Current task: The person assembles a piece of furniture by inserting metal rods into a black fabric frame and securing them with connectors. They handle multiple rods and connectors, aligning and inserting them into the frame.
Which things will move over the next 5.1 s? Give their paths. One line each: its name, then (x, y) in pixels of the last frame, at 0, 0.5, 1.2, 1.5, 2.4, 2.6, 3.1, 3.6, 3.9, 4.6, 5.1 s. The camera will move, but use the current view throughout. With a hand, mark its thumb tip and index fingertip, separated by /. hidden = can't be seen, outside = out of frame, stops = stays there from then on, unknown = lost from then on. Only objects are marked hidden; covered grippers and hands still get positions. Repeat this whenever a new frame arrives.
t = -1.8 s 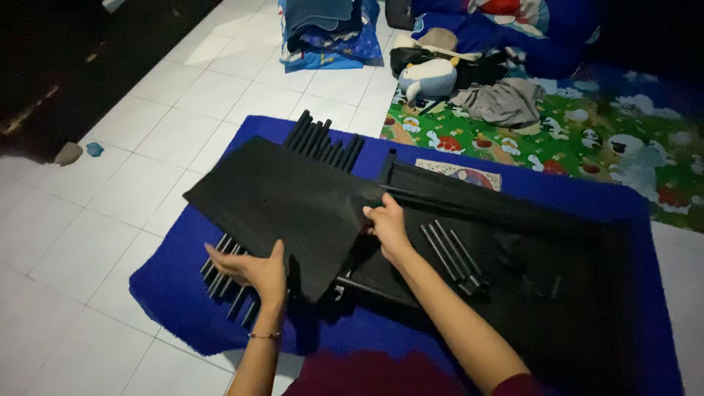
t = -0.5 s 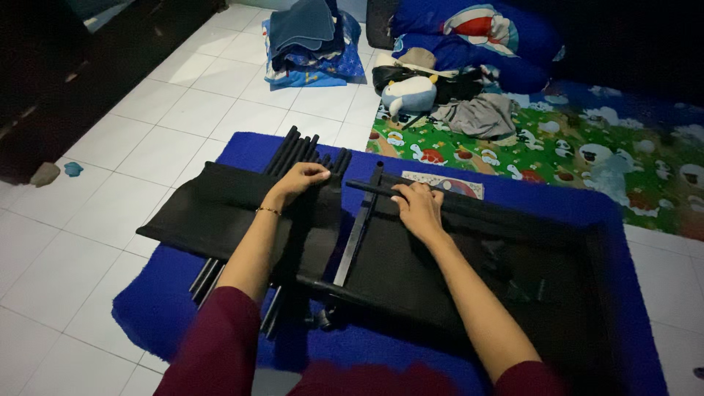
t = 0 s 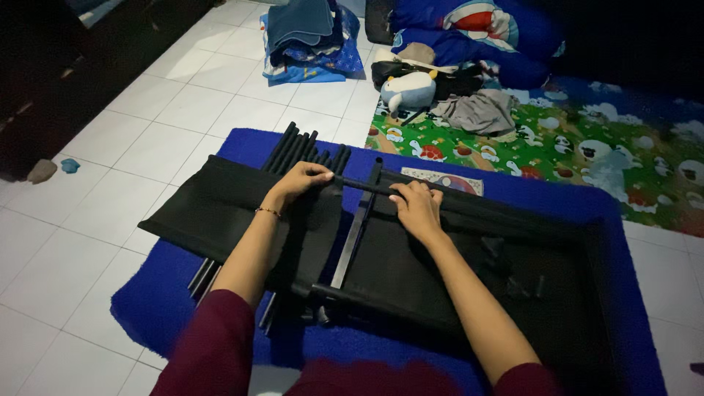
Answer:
left hand: (330, 176)/(332, 177) (330, 176)/(332, 176) (329, 179)/(332, 179) (329, 180)/(332, 181) (335, 179)/(333, 178) (335, 181)/(334, 179) (333, 181)/(336, 180) (334, 192)/(336, 186) (334, 184)/(330, 183) stops

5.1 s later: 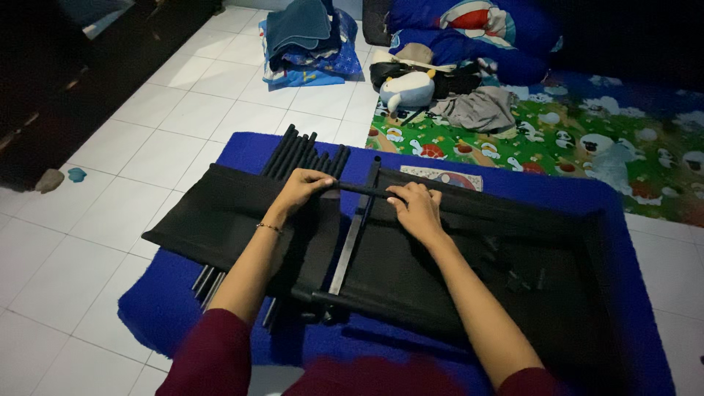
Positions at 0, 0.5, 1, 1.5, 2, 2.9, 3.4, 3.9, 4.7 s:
black fabric shelf sheet: (242, 223) (242, 223) (243, 223) (245, 222) (256, 213) (272, 210) (276, 204) stops
left hand: (331, 182)/(334, 182) (336, 181)/(337, 180) (344, 191)/(343, 184) (351, 198)/(349, 190) (371, 190)/(365, 185) (297, 284)/(305, 299) (315, 258)/(315, 265) (305, 243)/(303, 255) (310, 246)/(310, 257)
right hand: (390, 201)/(388, 191) (390, 200)/(388, 192) (388, 202)/(387, 194) (385, 204)/(385, 196) (367, 225)/(373, 218) (342, 281)/(344, 267) (343, 274)/(342, 258) stops

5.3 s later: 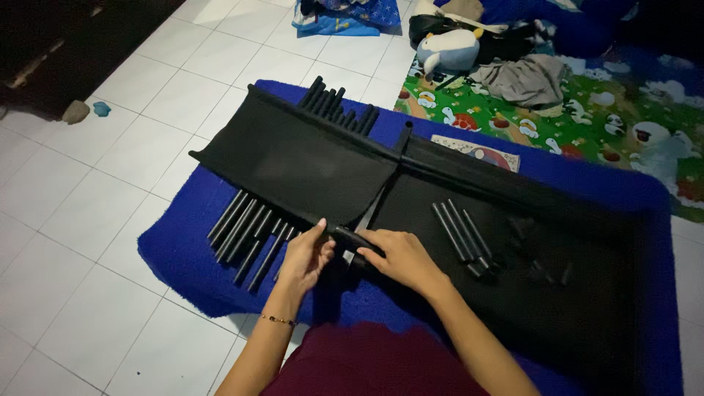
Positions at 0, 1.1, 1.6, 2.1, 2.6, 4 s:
black fabric shelf sheet: (295, 161) (293, 175) (294, 180) (293, 191) (264, 182) (308, 134)
two-rod frame with end connector: (500, 197) (501, 196) (500, 201) (505, 205) (494, 207) (488, 188)
left hand: (323, 220)/(325, 232) (359, 238)/(356, 249) (354, 238)/(348, 253) (353, 258)/(348, 270) (383, 160)/(381, 148) (326, 188)/(329, 191)
right hand: (361, 253)/(360, 235) (365, 253)/(372, 247) (383, 269)/(385, 258) (536, 247)/(558, 235) (620, 288)/(647, 286) (579, 267)/(600, 263)

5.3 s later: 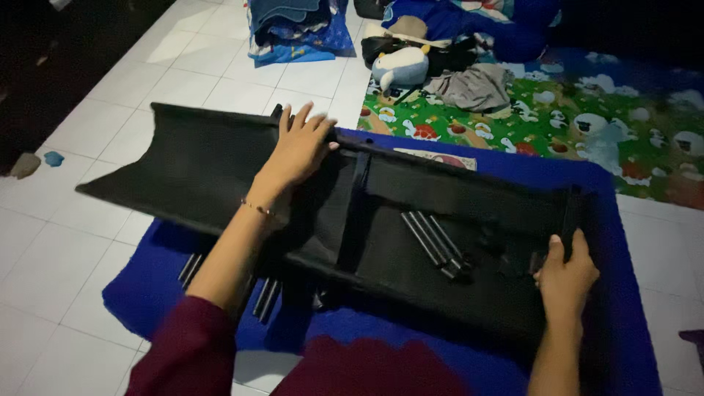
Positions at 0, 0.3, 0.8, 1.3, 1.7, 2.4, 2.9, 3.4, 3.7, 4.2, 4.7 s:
black fabric shelf sheet: (215, 176) (240, 176) (283, 106) (292, 109) (333, 145) (333, 166) (406, 192) (448, 234) (465, 251) (461, 252) (456, 260)
two-rod frame with end connector: (445, 174) (451, 171) (460, 135) (451, 127) (422, 122) (386, 91) (434, 126) (465, 159) (470, 194) (468, 191) (465, 197)
black plastic connector bar: (291, 273) (291, 273) (291, 273) (291, 273) (291, 273) (291, 273) (291, 273) (291, 273) (291, 273) (282, 233) (294, 227)
left hand: (336, 144)/(335, 119) (364, 157)/(357, 147) (305, 157)/(235, 142) (325, 190)/(330, 187) (379, 232)/(381, 251) (426, 272)/(418, 292) (315, 199)/(314, 215) (327, 235)/(333, 237) (327, 255)/(332, 261) (302, 214)/(280, 206) (319, 196)/(302, 175)
right hand: (553, 238)/(576, 229) (554, 235)/(580, 224) (570, 240)/(593, 234) (541, 232)/(565, 225) (515, 226)/(535, 217) (490, 208)/(479, 216) (539, 221)/(531, 229) (584, 227)/(583, 241) (589, 242)/(594, 248) (441, 198)/(455, 182) (426, 196)/(426, 190)

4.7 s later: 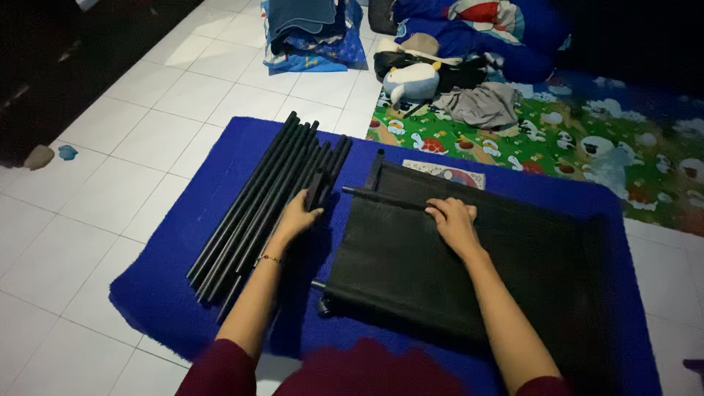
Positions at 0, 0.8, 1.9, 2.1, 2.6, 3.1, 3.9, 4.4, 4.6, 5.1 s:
black fabric shelf sheet: (456, 275) (456, 279) (451, 294) (458, 306) (459, 316) (497, 293) (499, 310) (453, 318) (464, 321) (467, 314)
two-rod frame with end connector: (468, 213) (468, 218) (468, 233) (486, 263) (487, 284) (529, 213) (525, 226) (483, 245) (499, 251) (502, 255)
black plastic connector bar: (304, 234) (319, 238) (321, 243) (340, 255) (338, 259) (355, 234) (361, 258) (314, 260) (317, 261) (322, 252)
left hand: (323, 206)/(307, 184) (335, 205)/(335, 193) (343, 193)/(339, 205) (354, 198)/(350, 213) (356, 195)/(353, 211) (334, 156)/(349, 195) (348, 166)/(357, 209) (330, 162)/(333, 208) (328, 160)/(326, 208) (316, 177)/(314, 218)
right hand: (429, 211)/(430, 205) (430, 213)/(430, 205) (399, 209)/(417, 204) (362, 194)/(372, 191) (373, 212)/(375, 206) (366, 194)/(366, 182) (369, 205)/(378, 196) (423, 232)/(419, 217) (432, 231)/(422, 212) (428, 234)/(425, 227)

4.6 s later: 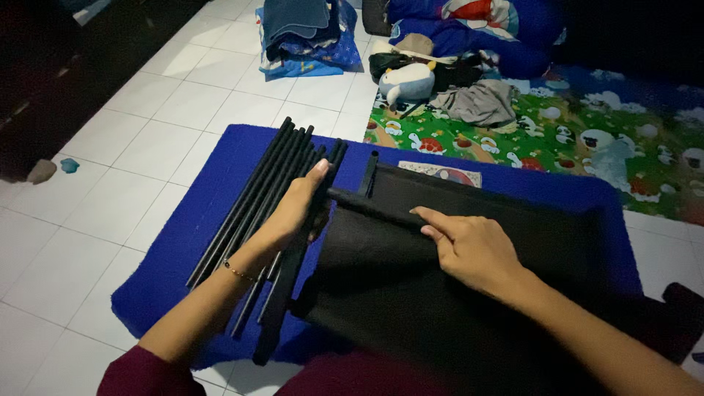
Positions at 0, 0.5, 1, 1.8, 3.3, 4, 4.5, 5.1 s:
black fabric shelf sheet: (462, 319) (466, 312) (446, 292) (461, 251) (470, 236) (476, 244) (466, 222) (443, 243)
two-rod frame with end connector: (495, 247) (498, 251) (476, 228) (461, 194) (465, 198) (473, 212) (474, 191) (461, 178)
black plastic connector bar: (294, 262) (301, 251) (299, 247) (303, 222) (313, 195) (323, 224) (320, 192) (310, 174)
left hand: (321, 163)/(321, 211) (310, 181)/(310, 222) (328, 156)/(337, 184) (322, 185)/(316, 183) (306, 202)/(312, 181) (317, 227)/(323, 205) (315, 215)/(320, 183) (302, 208)/(307, 185)
right hand: (427, 229)/(417, 211) (424, 233)/(422, 226) (417, 215)/(412, 202) (371, 297)/(349, 263) (380, 257)/(365, 230) (403, 279)/(381, 246) (403, 285)/(401, 243) (603, 363)/(594, 320)

